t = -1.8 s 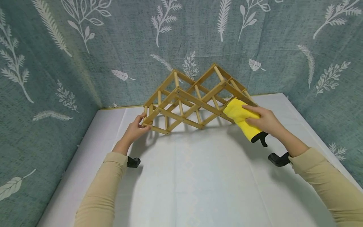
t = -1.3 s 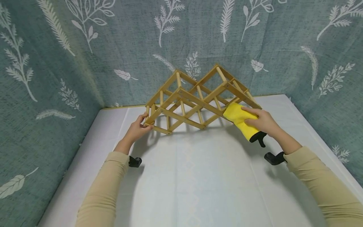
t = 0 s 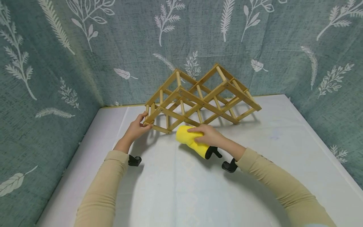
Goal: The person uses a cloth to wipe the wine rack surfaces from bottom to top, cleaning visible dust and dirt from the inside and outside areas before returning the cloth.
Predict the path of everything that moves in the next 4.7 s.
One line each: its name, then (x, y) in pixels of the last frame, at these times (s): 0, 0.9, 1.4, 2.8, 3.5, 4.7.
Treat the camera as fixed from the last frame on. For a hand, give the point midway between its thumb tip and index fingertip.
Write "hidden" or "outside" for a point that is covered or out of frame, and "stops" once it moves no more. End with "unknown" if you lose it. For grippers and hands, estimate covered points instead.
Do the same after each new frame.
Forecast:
yellow cloth with black trim: (193, 141) (184, 135) (178, 143) (187, 137) (197, 130) (200, 126)
right hand: (186, 134) (179, 128) (173, 136) (182, 129) (193, 122) (197, 117)

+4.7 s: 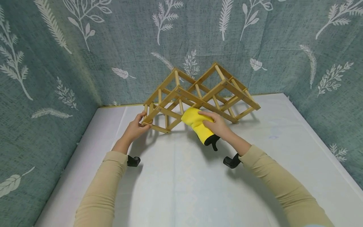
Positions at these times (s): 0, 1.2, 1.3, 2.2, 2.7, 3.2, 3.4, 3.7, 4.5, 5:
wooden lattice wine rack: (199, 102) (200, 101) (197, 100) (197, 100) (200, 102) (198, 102) (199, 101) (199, 93) (200, 102) (200, 102)
yellow cloth with black trim: (199, 125) (203, 125) (209, 117) (217, 115) (227, 105) (221, 111) (225, 106) (204, 117) (173, 121) (175, 116)
right hand: (196, 116) (202, 115) (206, 110) (215, 105) (226, 97) (220, 101) (223, 98) (203, 108) (170, 111) (174, 107)

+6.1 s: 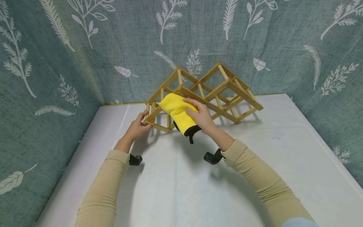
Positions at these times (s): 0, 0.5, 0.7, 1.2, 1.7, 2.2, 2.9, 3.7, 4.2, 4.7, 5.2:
yellow cloth with black trim: (180, 114) (173, 122) (167, 128) (163, 125) (167, 126) (176, 136) (172, 133) (192, 134) (242, 133) (289, 136) (296, 138)
left hand: (146, 117) (147, 117) (147, 119) (147, 119) (147, 119) (148, 117) (147, 116) (147, 117) (150, 113) (176, 86) (179, 84)
right hand: (180, 104) (172, 114) (166, 118) (163, 116) (166, 117) (173, 128) (170, 125) (189, 124) (239, 122) (289, 125) (298, 127)

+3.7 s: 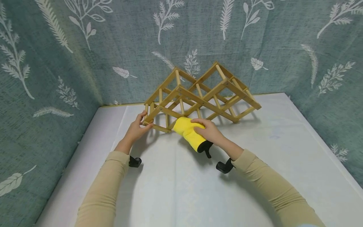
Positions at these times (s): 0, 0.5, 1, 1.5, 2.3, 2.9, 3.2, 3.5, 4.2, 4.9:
wooden lattice wine rack: (200, 102) (200, 101) (201, 102) (201, 104) (202, 123) (206, 127) (211, 130) (217, 131) (216, 132) (209, 132)
yellow cloth with black trim: (191, 134) (240, 133) (287, 134) (294, 136) (292, 138) (292, 138) (288, 138) (286, 138) (289, 139) (290, 140)
left hand: (146, 117) (148, 114) (174, 86) (177, 84) (168, 86) (200, 111) (203, 115) (204, 116) (198, 135) (187, 137)
right hand: (188, 124) (237, 121) (286, 124) (295, 126) (292, 127) (294, 128) (289, 129) stops

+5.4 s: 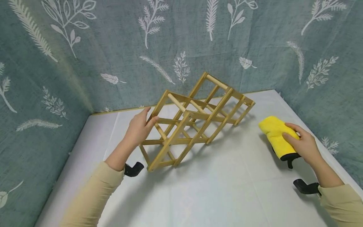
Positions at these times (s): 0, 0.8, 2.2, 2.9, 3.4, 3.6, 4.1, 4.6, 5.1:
wooden lattice wine rack: (196, 120) (197, 116) (194, 114) (195, 114) (195, 113) (195, 113) (195, 114) (195, 113) (196, 110)
yellow cloth with black trim: (278, 137) (271, 140) (240, 148) (242, 141) (255, 132) (258, 131) (261, 139) (248, 139) (273, 129)
left hand: (154, 112) (156, 128) (137, 129) (136, 133) (137, 132) (137, 132) (137, 132) (138, 132) (139, 129)
right hand: (280, 127) (269, 130) (232, 146) (236, 141) (251, 133) (255, 132) (256, 141) (242, 139) (266, 128)

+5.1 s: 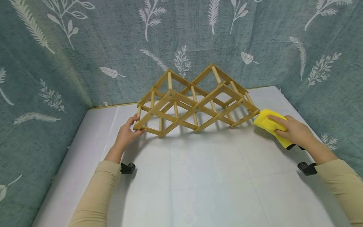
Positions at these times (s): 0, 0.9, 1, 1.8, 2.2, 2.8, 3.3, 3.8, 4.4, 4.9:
yellow cloth with black trim: (273, 125) (252, 132) (260, 130) (242, 139) (231, 135) (210, 141) (204, 140) (224, 130) (254, 114) (213, 139)
right hand: (266, 124) (245, 125) (253, 123) (235, 133) (224, 130) (203, 136) (197, 134) (217, 121) (248, 106) (207, 132)

